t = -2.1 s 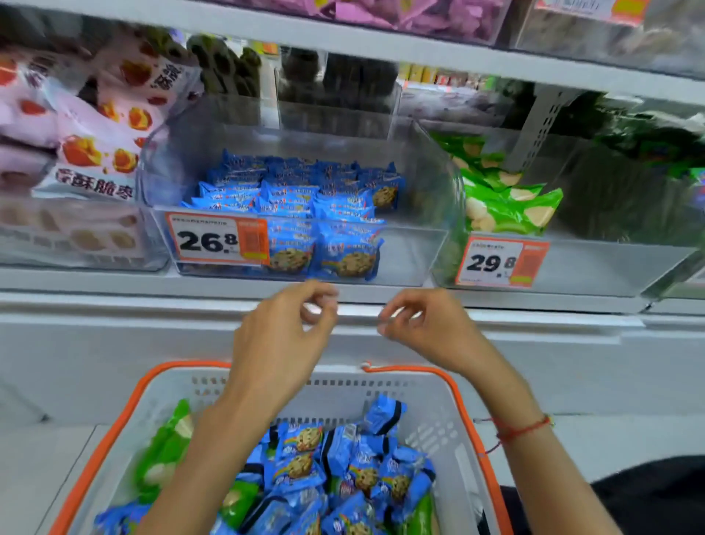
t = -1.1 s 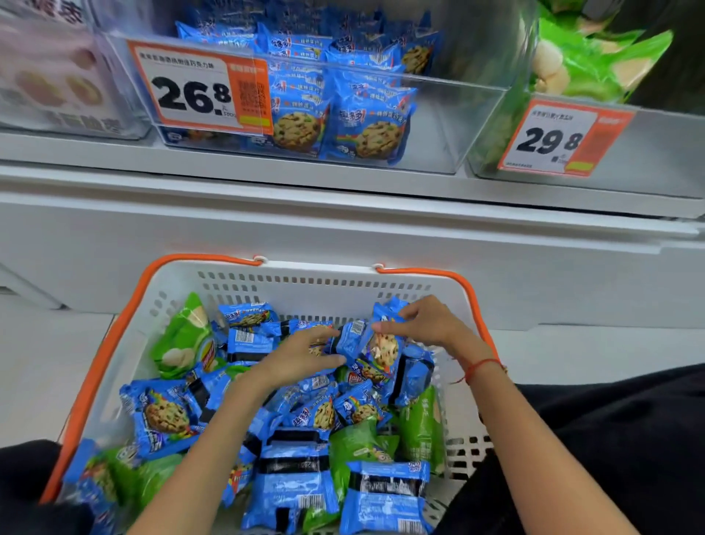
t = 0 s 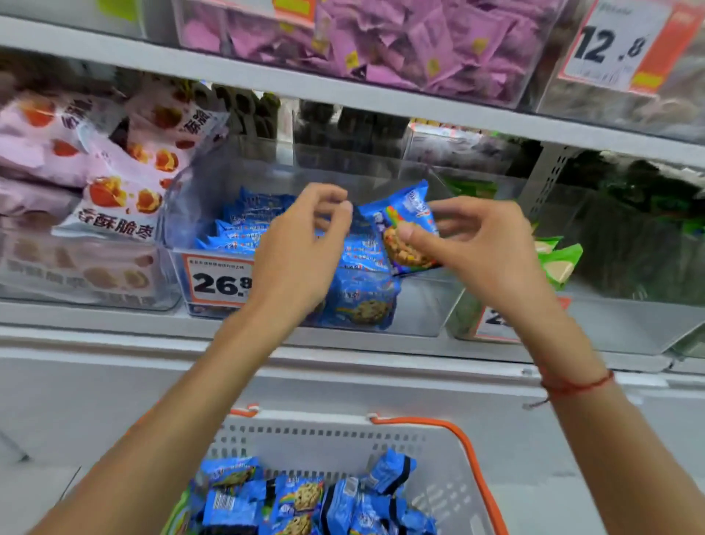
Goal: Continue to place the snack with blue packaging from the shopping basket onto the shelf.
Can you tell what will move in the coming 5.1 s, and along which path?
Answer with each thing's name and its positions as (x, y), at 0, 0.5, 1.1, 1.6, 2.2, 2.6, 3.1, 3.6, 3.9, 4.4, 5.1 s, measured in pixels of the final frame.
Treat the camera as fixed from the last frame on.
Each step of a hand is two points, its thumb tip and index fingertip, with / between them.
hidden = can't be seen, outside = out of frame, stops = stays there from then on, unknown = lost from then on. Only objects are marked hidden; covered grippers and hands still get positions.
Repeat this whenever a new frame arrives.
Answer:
blue cookie packet: (402, 232) (393, 216) (395, 237) stops
blue cookie packet: outside outside outside outside outside outside outside (363, 511) (364, 431) (397, 248) (403, 225)
left hand: (350, 199)/(352, 198) (364, 238)/(361, 229) (359, 238)/(361, 226) (359, 240)/(362, 227) (379, 216)/(384, 201) (340, 406)/(349, 396) outside (343, 486)/(345, 475) (348, 407)/(351, 401) (381, 236)/(378, 235) (359, 244)/(369, 234)
right hand: (397, 231)/(407, 213) (397, 210)/(400, 194) (401, 248)/(390, 228) (395, 246)/(393, 224) (398, 249)/(398, 220) (399, 411)/(395, 406) outside (361, 490)/(365, 478) (372, 415)/(367, 407) (394, 265)/(405, 238) (410, 217)/(413, 200)

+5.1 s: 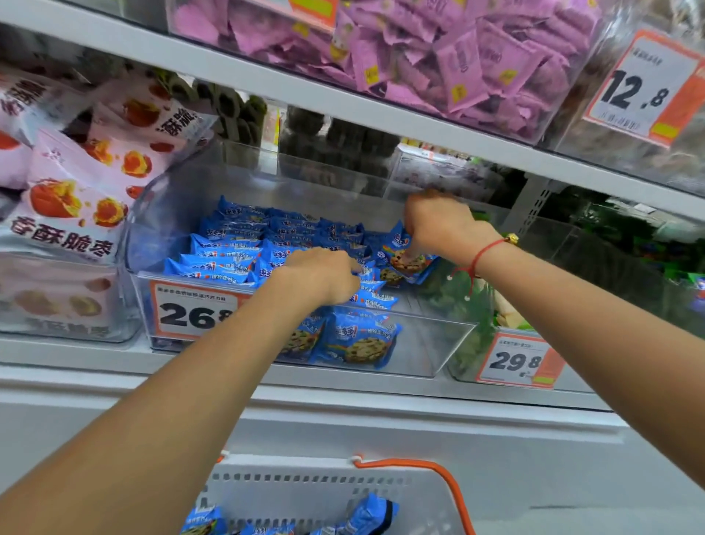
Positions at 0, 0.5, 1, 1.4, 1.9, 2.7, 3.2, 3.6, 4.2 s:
blue cookie packet: (405, 256) (406, 269) (396, 280) stops
blue cookie packet: outside outside outside outside outside outside outside (332, 405) (406, 243)
left hand: (354, 271)/(363, 260) (355, 272)/(363, 261) (353, 274)/(364, 262) (373, 229)/(371, 223) (333, 444)/(338, 426) outside (261, 525)/(257, 504) (303, 402)/(305, 384) (357, 265)/(363, 248)
right hand: (410, 245)/(413, 227) (405, 252)/(402, 240) (395, 268)/(391, 256) (407, 268)/(395, 244) (366, 481)/(364, 476) outside outside/(293, 512) (338, 410)/(335, 368) (401, 253)/(415, 229)

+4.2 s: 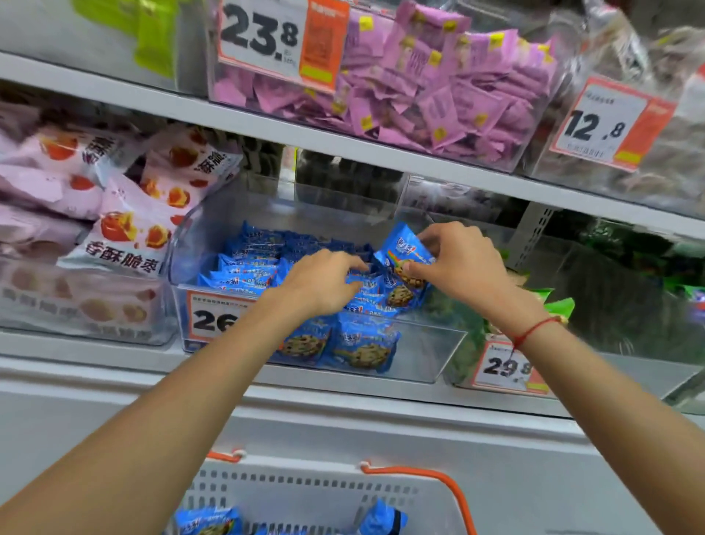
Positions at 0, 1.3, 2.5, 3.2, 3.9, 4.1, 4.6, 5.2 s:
blue cookie packet: (403, 259) (405, 301) (405, 301) (405, 301) (405, 301) (405, 301) hidden hidden
blue cookie packet: (382, 520) (382, 520) (382, 520) outside (355, 449) (364, 435) (402, 332) (405, 284)
left hand: (361, 279)/(368, 264) (360, 265)/(362, 243) outside outside/(311, 533) (340, 431)/(359, 440) (349, 425)/(362, 420) (377, 309)/(373, 326) (361, 305)/(381, 299)
right hand: (400, 268)/(413, 246) (403, 288)/(396, 265) outside/(399, 530) (351, 521)/outside (378, 431)/(374, 425) (364, 433)/(365, 425) (399, 342)/(393, 307) (402, 282)/(411, 258)

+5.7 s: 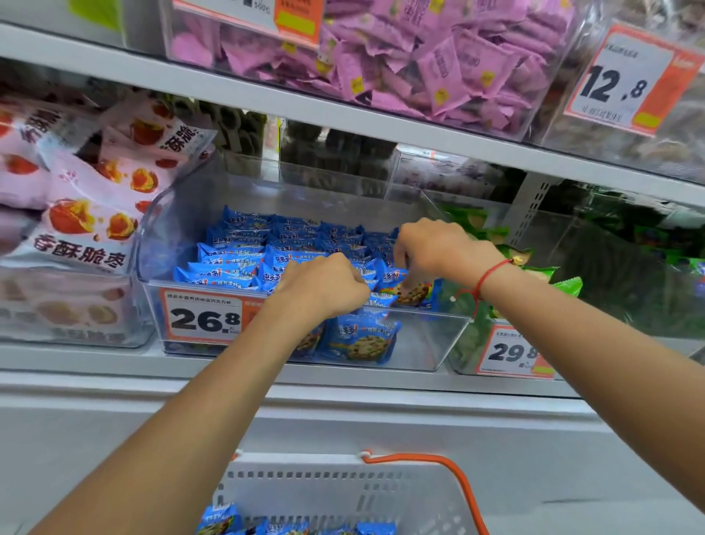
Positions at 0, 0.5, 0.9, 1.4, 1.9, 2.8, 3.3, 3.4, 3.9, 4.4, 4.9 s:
blue cookie packet: hidden hidden hidden outside outside (313, 496) (358, 403) (374, 361) (422, 269) (423, 264) (410, 296)
left hand: (352, 291)/(363, 296) (351, 287)/(361, 295) (364, 260)/(374, 245) (309, 516)/(319, 496) outside (313, 476)/(322, 480) (343, 404)/(334, 385) (361, 360)/(352, 342) (352, 272)/(348, 288) (343, 269)/(335, 292) (344, 270)/(339, 288)
right hand: (397, 286)/(396, 259) (396, 291)/(387, 274) (411, 286)/(402, 257) (356, 529)/(349, 518) outside (319, 467)/(319, 454) (355, 411)/(360, 369) (369, 369)/(368, 329) (410, 274)/(417, 246) (418, 255)/(409, 220) (399, 298)/(391, 277)

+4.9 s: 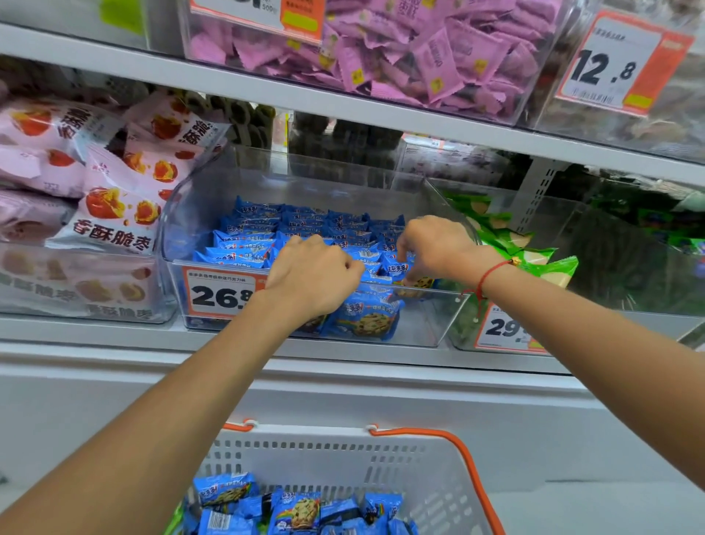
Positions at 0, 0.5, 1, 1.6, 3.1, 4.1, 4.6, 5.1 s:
blue cookie packet: outside outside outside outside (403, 307) (419, 271) (417, 297) (420, 307)
left hand: (349, 252)/(346, 270) (359, 254)/(368, 272) (349, 337)/(353, 331) outside (398, 301)/(392, 292) (362, 258)/(362, 272) (360, 260)/(353, 279) (364, 269)/(370, 259)
right hand: (402, 280)/(395, 260) (409, 274)/(393, 256) (379, 387)/(379, 379) outside (398, 295)/(386, 277) (411, 276)/(404, 258) (410, 288)/(400, 276) (405, 298)/(401, 289)

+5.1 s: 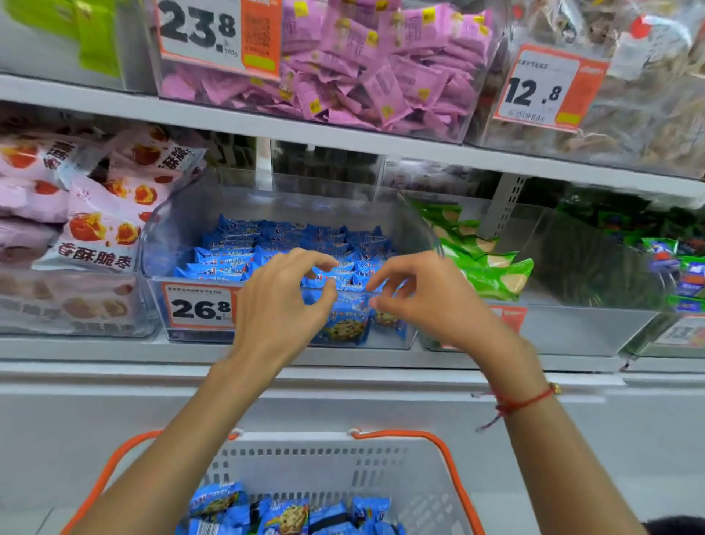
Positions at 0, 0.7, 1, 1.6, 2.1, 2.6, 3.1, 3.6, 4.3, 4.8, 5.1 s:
blue cookie packet: (284, 517) (284, 517) (279, 517) (310, 492) (352, 366) (383, 256) (391, 297) (393, 302) (393, 302) (393, 308) (392, 310)
left hand: (331, 278)/(336, 269) outside/(241, 518) (253, 527)/(259, 521) (299, 482)/(291, 469) (352, 369)/(346, 347) (339, 274)/(309, 303) (335, 267)/(303, 302) (332, 266)/(309, 297) (328, 268)/(309, 299) (332, 269)/(319, 295) (335, 271)/(330, 283)
right hand: (370, 303)/(365, 295) (306, 523)/(301, 514) (294, 524)/(314, 513) (317, 484)/(316, 477) (342, 378)/(332, 344) (385, 254)/(395, 231) (376, 298)/(379, 281) (374, 312)/(394, 294) (385, 307)/(376, 282) (389, 308)/(377, 289) (384, 270)/(369, 261)

